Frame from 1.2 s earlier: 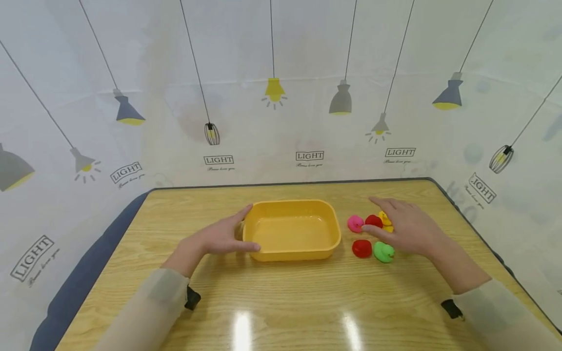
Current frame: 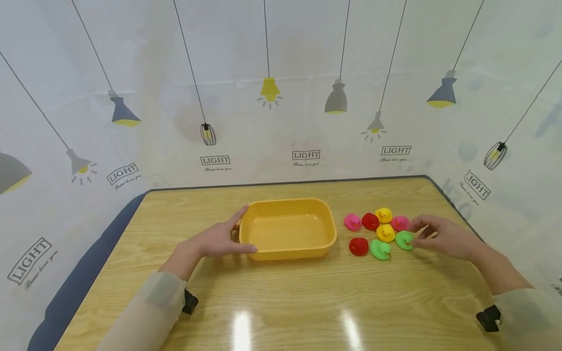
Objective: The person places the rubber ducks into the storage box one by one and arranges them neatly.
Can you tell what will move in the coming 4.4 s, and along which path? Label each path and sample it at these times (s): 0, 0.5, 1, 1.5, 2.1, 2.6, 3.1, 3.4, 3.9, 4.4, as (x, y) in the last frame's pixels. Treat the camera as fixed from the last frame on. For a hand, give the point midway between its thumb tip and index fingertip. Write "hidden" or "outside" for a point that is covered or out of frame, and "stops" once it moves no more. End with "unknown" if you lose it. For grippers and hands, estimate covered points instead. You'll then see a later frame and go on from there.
green rubber duck: (405, 240) (404, 240) (403, 240) (396, 230) (337, 220) (300, 218) (278, 221) (268, 223) (262, 226) (260, 225)
right hand: (402, 234) (400, 238) (398, 238) (392, 229) (336, 219) (300, 217) (278, 219) (268, 220) (264, 223) (262, 222)

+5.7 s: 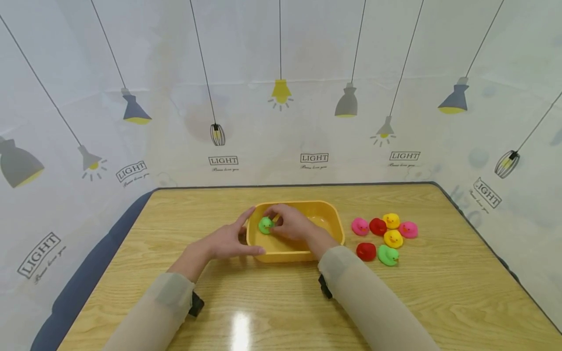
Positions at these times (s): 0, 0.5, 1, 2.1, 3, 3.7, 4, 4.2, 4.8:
pink rubber duck: (408, 230) (408, 230) (408, 230) (408, 230) (409, 230) (411, 228) (411, 223) (403, 219) (356, 214)
right hand: (268, 222) (284, 214) (340, 216) (404, 224) (403, 224) (403, 225) (402, 221) (396, 218) (352, 214)

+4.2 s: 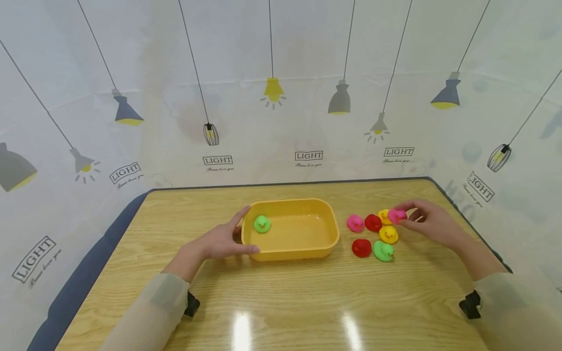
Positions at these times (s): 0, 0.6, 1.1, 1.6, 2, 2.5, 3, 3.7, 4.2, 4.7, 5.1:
pink rubber duck: (397, 215) (350, 211) (309, 211) (286, 218) (282, 222) stops
right hand: (390, 214) (346, 211) (308, 210) (286, 216) (280, 219) (279, 222) (278, 221) (277, 221) (279, 214) (309, 209) (351, 219)

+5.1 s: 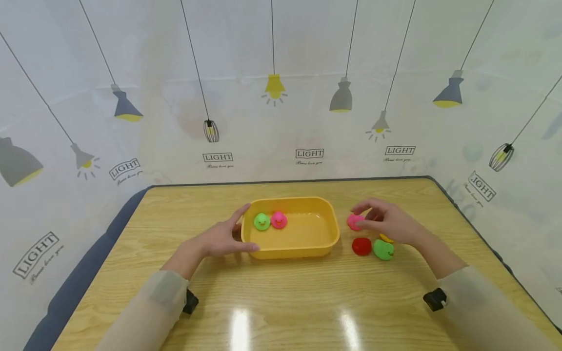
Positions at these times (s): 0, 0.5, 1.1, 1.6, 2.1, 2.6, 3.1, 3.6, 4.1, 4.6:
green rubber duck: (383, 250) (383, 250) (384, 249) (384, 252) (384, 254) (364, 245) (330, 231) (310, 220) (298, 214) (296, 218)
right hand: (351, 217) (381, 236) (383, 247) (381, 249) (380, 249) (360, 241) (330, 229) (308, 217) (299, 211) (296, 216)

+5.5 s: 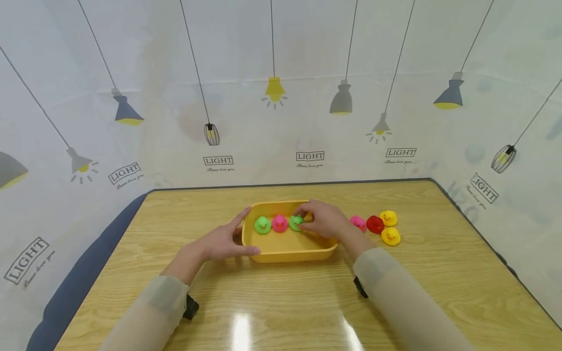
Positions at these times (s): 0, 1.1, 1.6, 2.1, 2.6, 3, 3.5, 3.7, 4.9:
yellow rubber duck: (391, 236) (391, 236) (391, 236) (391, 236) (391, 236) (391, 238) (391, 238) (391, 239) (344, 211)
right hand: (297, 220) (305, 208) (352, 213) (385, 228) (388, 233) (387, 236) (386, 237) (386, 236) (345, 211)

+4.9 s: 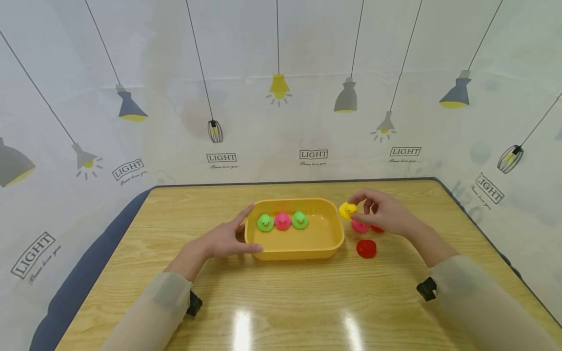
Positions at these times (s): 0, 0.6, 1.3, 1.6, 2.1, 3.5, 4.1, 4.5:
yellow rubber duck: (348, 211) (320, 213) (317, 219) stops
right hand: (348, 210) (320, 211) (316, 216) (316, 217) (317, 217) (343, 209) (385, 219) (391, 216)

